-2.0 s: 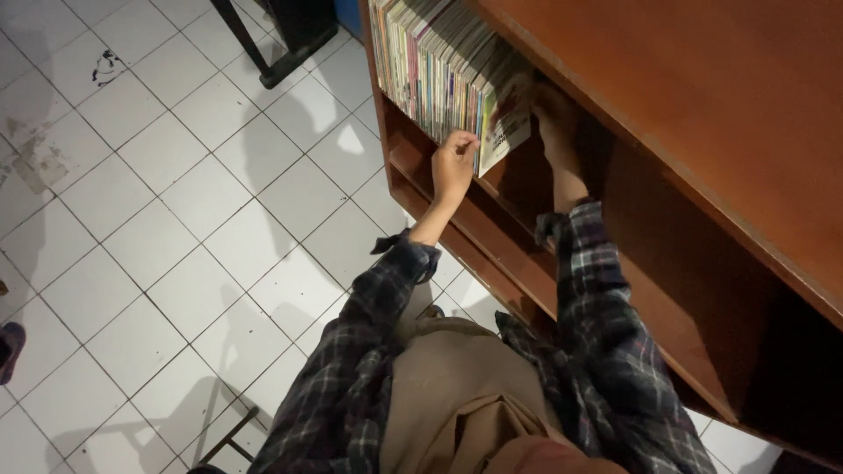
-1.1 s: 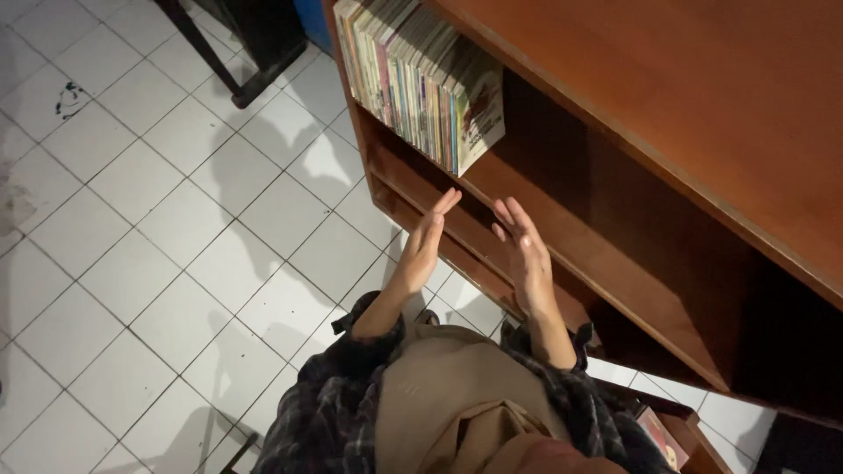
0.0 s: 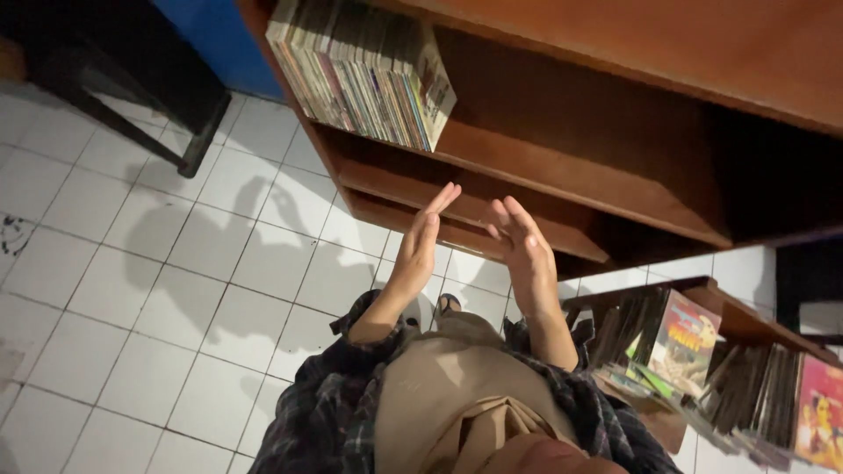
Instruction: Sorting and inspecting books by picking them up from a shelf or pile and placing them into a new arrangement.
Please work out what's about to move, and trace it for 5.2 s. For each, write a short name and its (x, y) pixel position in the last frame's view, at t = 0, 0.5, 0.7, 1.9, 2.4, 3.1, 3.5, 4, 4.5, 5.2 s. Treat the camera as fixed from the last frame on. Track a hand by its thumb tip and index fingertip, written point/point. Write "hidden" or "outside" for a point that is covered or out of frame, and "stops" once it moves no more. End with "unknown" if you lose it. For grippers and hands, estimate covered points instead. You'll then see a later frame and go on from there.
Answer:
left hand: (436, 214)/(454, 184) (444, 246)/(467, 218) (456, 254)/(480, 227) (495, 278)/(522, 252) (518, 283)/(543, 256) (545, 292)/(571, 264) (557, 294)/(584, 268) (571, 294)/(601, 271) (565, 292)/(595, 271) (590, 302)/(624, 283)
right hand: (531, 238)/(510, 201) (533, 283)/(517, 241) (541, 294)/(525, 251) (583, 333)/(572, 284) (611, 340)/(599, 288) (648, 347)/(631, 295) (660, 352)/(645, 299) (671, 356)/(661, 306) (664, 354)/(654, 305) (688, 374)/(680, 322)

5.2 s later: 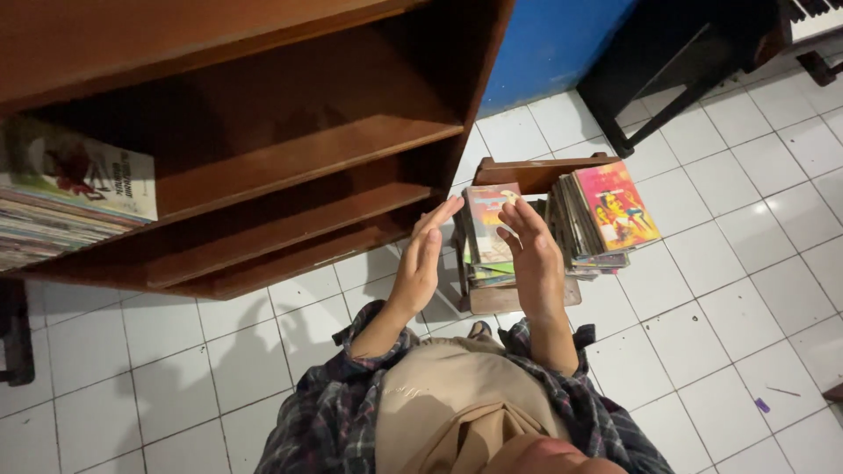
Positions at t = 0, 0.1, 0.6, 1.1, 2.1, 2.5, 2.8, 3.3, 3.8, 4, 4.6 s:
pink and yellow paperback book: (616, 205) (616, 205) (616, 205) (616, 205) (616, 205) (616, 205) (616, 205) (616, 205) (500, 188) (499, 189) (514, 190)
left hand: (437, 229)/(455, 196) (442, 227)/(459, 194) (467, 216)/(481, 183) (476, 217)/(491, 183) (469, 219)/(488, 189) (478, 215)/(499, 186) (487, 211)/(508, 182) (479, 206)/(480, 184) (482, 234)/(477, 208) (481, 237)/(473, 208) (483, 226)/(472, 210)
right hand: (541, 237)/(519, 199) (547, 235)/(524, 199) (571, 221)/(543, 186) (577, 220)/(551, 187) (571, 228)/(553, 194) (582, 223)/(564, 189) (591, 214)/(573, 183) (547, 183)/(549, 164) (502, 221)/(528, 193) (509, 220)/(528, 205) (536, 212)/(548, 207)

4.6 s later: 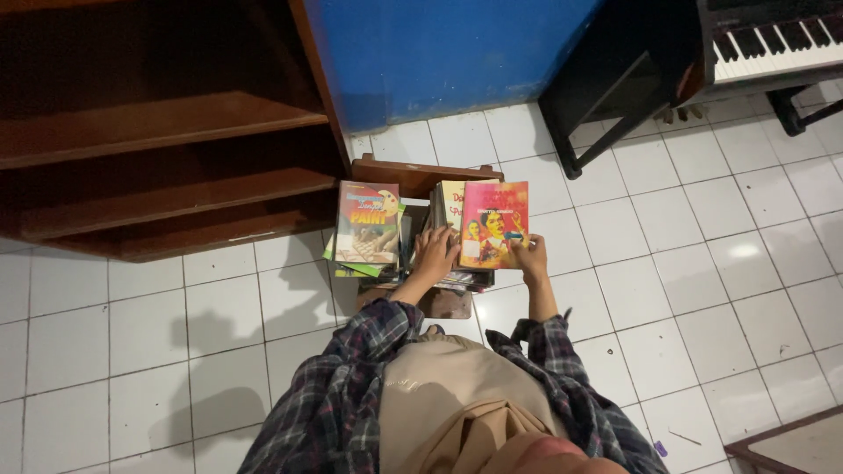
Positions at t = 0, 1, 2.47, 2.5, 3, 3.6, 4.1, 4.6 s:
pink and yellow paperback book: (495, 224) (474, 257) (453, 386) (458, 389) (418, 404) hidden hidden hidden
left hand: (460, 247)/(451, 229) (459, 218)/(452, 168) (442, 248)/(435, 188) (444, 249)/(438, 189) (430, 249)/(420, 189) (416, 250)/(404, 191) (411, 248)/(397, 191) (394, 247)/(378, 189)
right hand: (515, 239)/(528, 236) (550, 227)/(574, 187) (555, 249)/(577, 202) (555, 249)/(577, 202) (541, 256)/(565, 213) (531, 250)/(555, 204) (524, 240)/(544, 193) (506, 237)/(524, 190)

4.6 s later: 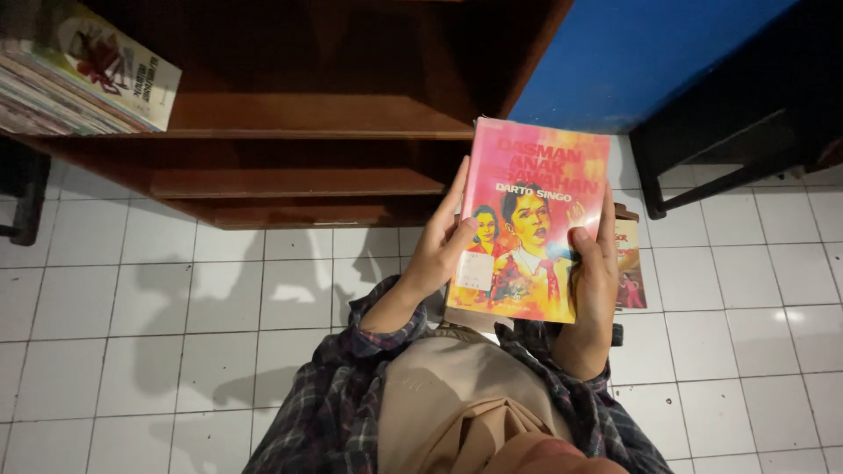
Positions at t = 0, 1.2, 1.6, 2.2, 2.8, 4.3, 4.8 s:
pink and yellow paperback book: (529, 220) (494, 218) (476, 217) (466, 210) (474, 193) (430, 199) (411, 187)
left hand: (471, 220)/(463, 162) (439, 216)/(434, 158) (421, 215)/(417, 160) (412, 209)/(407, 153) (419, 201)/(405, 145) (377, 206)/(363, 153) (358, 199)/(341, 147)
right hand: (581, 227)/(607, 183) (551, 228)/(578, 188) (530, 229)/(558, 189) (524, 221)/(551, 181) (529, 194)/(551, 151) (486, 202)/(505, 158) (469, 186)/(484, 145)

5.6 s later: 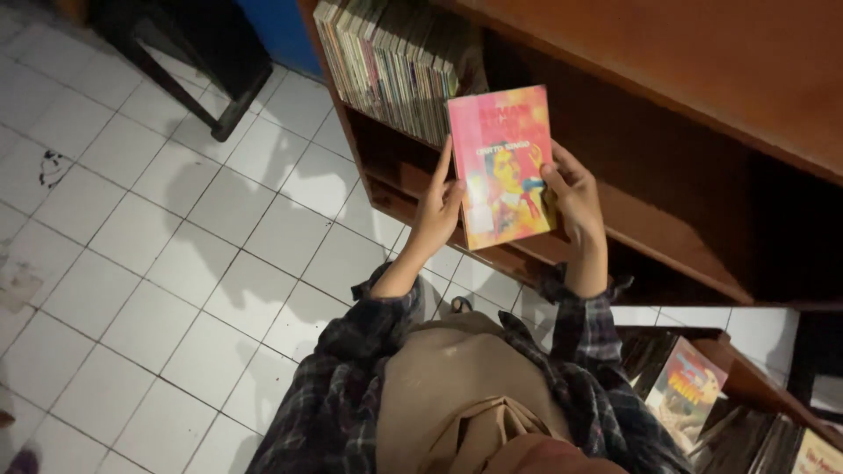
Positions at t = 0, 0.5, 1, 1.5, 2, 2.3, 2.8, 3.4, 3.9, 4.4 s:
pink and yellow paperback book: (504, 166) (470, 122) (452, 99) (454, 99) (454, 100) (463, 86) stops
left hand: (462, 181)/(450, 137) (447, 151)/(436, 136) (435, 133)/(431, 128) (438, 136)/(433, 133) (436, 139)/(431, 134) (427, 148)/(431, 139) (438, 201)/(450, 181) (452, 206)/(468, 179) (455, 211)/(474, 184) (435, 214)/(458, 187)
right hand: (540, 166)/(547, 139) (495, 104)/(497, 98) (476, 82)/(476, 81) (471, 87)/(473, 90) (468, 95)/(476, 87) (488, 107)/(494, 101) (512, 200)/(491, 182) (531, 213)/(506, 186) (541, 218)/(522, 189) (516, 232)/(506, 200)

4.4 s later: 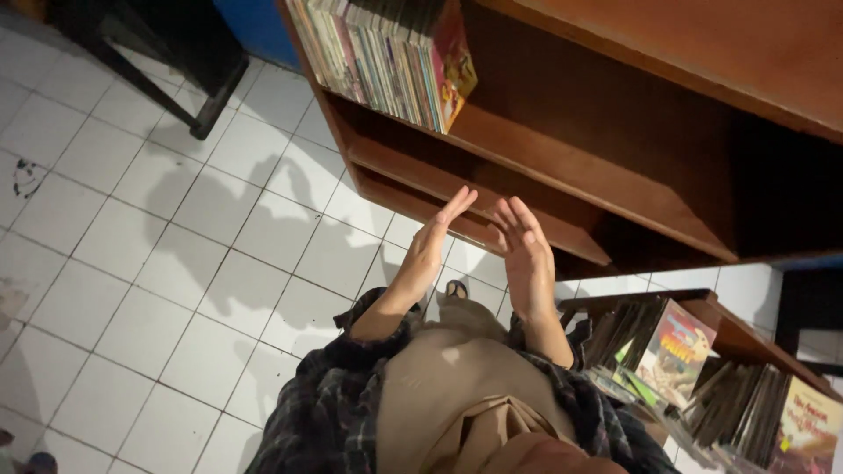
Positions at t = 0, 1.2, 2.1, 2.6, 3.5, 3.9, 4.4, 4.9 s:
left hand: (444, 217)/(467, 189) (484, 273)/(518, 255) (541, 316)/(577, 295) (551, 317)/(588, 298) (557, 320)/(595, 301) (557, 317)/(594, 299) (562, 312)/(599, 295) (565, 314)/(603, 298)
right hand: (528, 234)/(516, 200) (558, 329)/(562, 288) (619, 373)/(617, 328) (630, 376)/(627, 331) (639, 382)/(641, 339) (641, 381)/(642, 337) (644, 372)/(644, 329) (650, 375)/(651, 331)

